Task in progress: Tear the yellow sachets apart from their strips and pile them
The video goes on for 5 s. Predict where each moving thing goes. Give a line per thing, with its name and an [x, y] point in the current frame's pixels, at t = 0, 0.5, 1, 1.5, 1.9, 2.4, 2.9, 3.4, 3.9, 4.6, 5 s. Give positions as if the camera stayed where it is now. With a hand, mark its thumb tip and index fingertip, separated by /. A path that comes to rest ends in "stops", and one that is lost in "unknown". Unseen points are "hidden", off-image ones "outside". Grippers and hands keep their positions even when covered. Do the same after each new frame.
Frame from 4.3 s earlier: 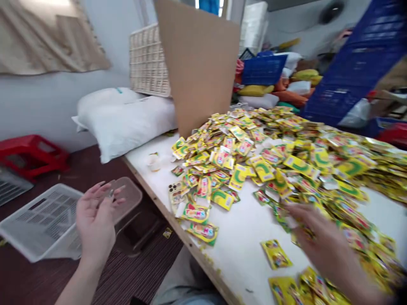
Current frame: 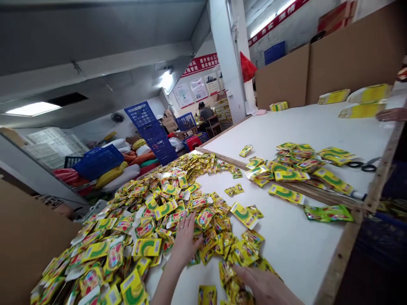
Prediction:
yellow sachet: [229, 273] [228, 252] [193, 293] outside outside hidden hidden hidden hidden hidden hidden
yellow-green carton: hidden [191, 276] outside outside outside outside [258, 178] hidden hidden hidden hidden
green sachet: hidden [168, 268] [168, 268] [168, 268] [168, 268] [168, 268] [176, 261] [187, 303] outside hidden hidden
yellow sachet: hidden hidden hidden hidden hidden hidden hidden [246, 221] outside [244, 261] [236, 260]
yellow-green carton: hidden hidden [196, 260] [196, 260] [196, 260] [196, 260] [196, 260] [196, 260] [196, 260] [198, 251] [197, 273]
left hand: [200, 240]/[198, 218] [192, 266]/[192, 261] outside outside outside outside/[235, 295] [172, 274]/[174, 267] [186, 295]/[190, 285] outside/[218, 300] [207, 271]/[198, 247] [201, 286]/[203, 267]
right hand: [253, 290]/[232, 269] [237, 260]/[232, 250] [199, 291]/[195, 289] outside outside outside [268, 182]/[264, 175] [252, 220]/[251, 217] outside/[215, 289] [263, 280]/[251, 279] [245, 267]/[237, 258]

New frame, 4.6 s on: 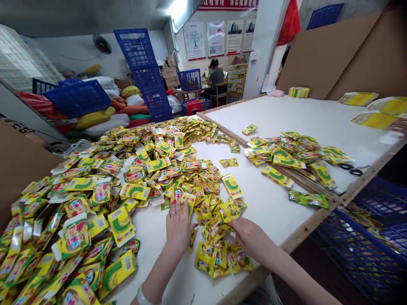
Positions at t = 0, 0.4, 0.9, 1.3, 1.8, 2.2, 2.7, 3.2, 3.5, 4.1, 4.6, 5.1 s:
yellow sachet: [228, 218] [226, 217] [204, 229] [208, 239] hidden hidden hidden hidden hidden hidden hidden hidden
yellow-green carton: [187, 204] [184, 220] [200, 254] [205, 267] [208, 266] [261, 156] stops
yellow-green carton: [177, 197] [177, 197] [177, 197] [177, 197] [177, 197] [177, 197] [158, 206] stops
small bunch of yellow and green sachets: hidden hidden hidden hidden hidden hidden hidden hidden hidden [205, 196] [208, 210] [196, 229]
yellow-green carton: [231, 186] [231, 186] [231, 186] [231, 186] [231, 186] [231, 186] [223, 188] [231, 180] stops
left hand: [192, 220]/[187, 201] [186, 229]/[190, 216] [219, 269]/[216, 254] [222, 298]/[215, 283] [225, 297]/[223, 274] [179, 211]/[183, 204] [186, 222]/[187, 209] [191, 213]/[194, 201] [195, 222]/[197, 211] [208, 190]/[208, 185] [200, 199]/[198, 204] [193, 225]/[198, 220]
right hand: [241, 233]/[230, 231] [233, 223]/[228, 215] [224, 229]/[214, 239] [223, 239]/[214, 241] [233, 262]/[216, 266] [276, 166]/[273, 160] [227, 197]/[226, 184] [233, 184]/[230, 179] [207, 189]/[209, 190] [233, 203]/[232, 199] [225, 213]/[220, 212] [203, 230]/[200, 210]

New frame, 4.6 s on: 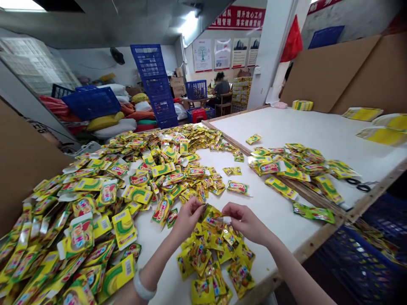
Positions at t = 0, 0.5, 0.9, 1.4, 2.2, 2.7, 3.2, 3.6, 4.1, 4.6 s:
yellow-green carton: [162, 210] [162, 210] [161, 209] [188, 225] [193, 270] [199, 276] [272, 174] [263, 176] stops
small bunch of yellow and green sachets: [212, 217] [199, 235] [213, 231] [208, 234] [197, 256] hidden hidden hidden hidden hidden
green sachet: [172, 218] [172, 218] [172, 218] [172, 218] [172, 218] [172, 218] [169, 215] [167, 213] [178, 232] hidden
yellow sachet: hidden hidden hidden hidden hidden hidden hidden [186, 221] [189, 227] [257, 223]
left hand: [204, 205]/[202, 211] [197, 231]/[202, 227] [168, 214]/[156, 202] [184, 251]/[162, 219] [213, 289]/[211, 261] [217, 302]/[216, 271] unknown
right hand: [229, 221]/[224, 220] [206, 237]/[204, 216] [214, 235]/[209, 231] [207, 239]/[200, 233] [213, 250]/[194, 260] [215, 265]/[202, 279] [283, 174]/[281, 171] [190, 216]/[193, 211] [194, 225]/[198, 226] [255, 223]/[252, 220]

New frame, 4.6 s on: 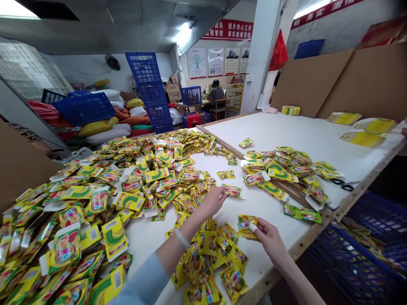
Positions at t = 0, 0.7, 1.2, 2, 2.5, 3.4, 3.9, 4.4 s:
yellow-green carton: [231, 191] [215, 231] [211, 255] [273, 168] hidden hidden hidden hidden
yellow sachet: [247, 226] [232, 211] [217, 241] hidden hidden hidden hidden hidden
green sachet: [159, 216] [159, 216] [159, 216] [159, 216] [151, 212] [173, 253] hidden hidden
yellow sachet: [226, 175] [226, 175] [226, 175] [226, 175] [225, 174] [187, 247] [225, 220] [204, 221]
yellow-green carton: hidden hidden hidden hidden hidden [101, 242] [104, 247] [156, 264]
left hand: [230, 196]/[230, 193] [226, 238]/[223, 226] [223, 276]/[222, 254] [168, 220]/[166, 211] [154, 220]/[157, 213] [180, 252]/[187, 241] [106, 240]/[127, 222] [166, 251]/[174, 249]
right hand: [246, 226]/[243, 223] [234, 212]/[234, 207] [237, 248]/[213, 246] [285, 171]/[284, 168] [228, 169]/[231, 167] [191, 248]/[187, 230] [224, 220]/[223, 222] [201, 226]/[203, 220]

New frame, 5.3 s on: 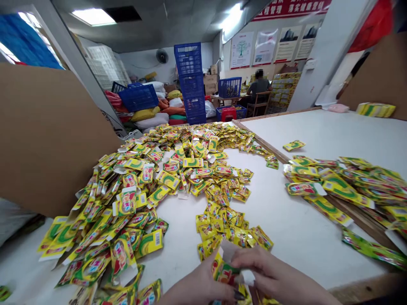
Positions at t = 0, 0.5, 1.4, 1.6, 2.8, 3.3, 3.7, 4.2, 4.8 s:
yellow-green carton: [226, 267] [266, 244] [331, 207] stops
small bunch of yellow and green sachets: hidden hidden [218, 243] [219, 245] [236, 268] [241, 246] [233, 235] [233, 252] hidden
yellow-green carton: [149, 243] [149, 243] [149, 243] [149, 243] [219, 259] [227, 262] [217, 263] [225, 270] [233, 283]
left hand: outside/[245, 266] [165, 229]/[162, 226] [213, 245]/[218, 234] [216, 248]/[220, 237] unknown
right hand: [245, 273]/[229, 278] [305, 206]/[299, 197] [228, 238]/[224, 228] [221, 246]/[218, 228] [235, 257]/[227, 253] [241, 246]/[236, 240] [236, 233]/[234, 231] [250, 253]/[229, 255] [253, 272]/[228, 274]

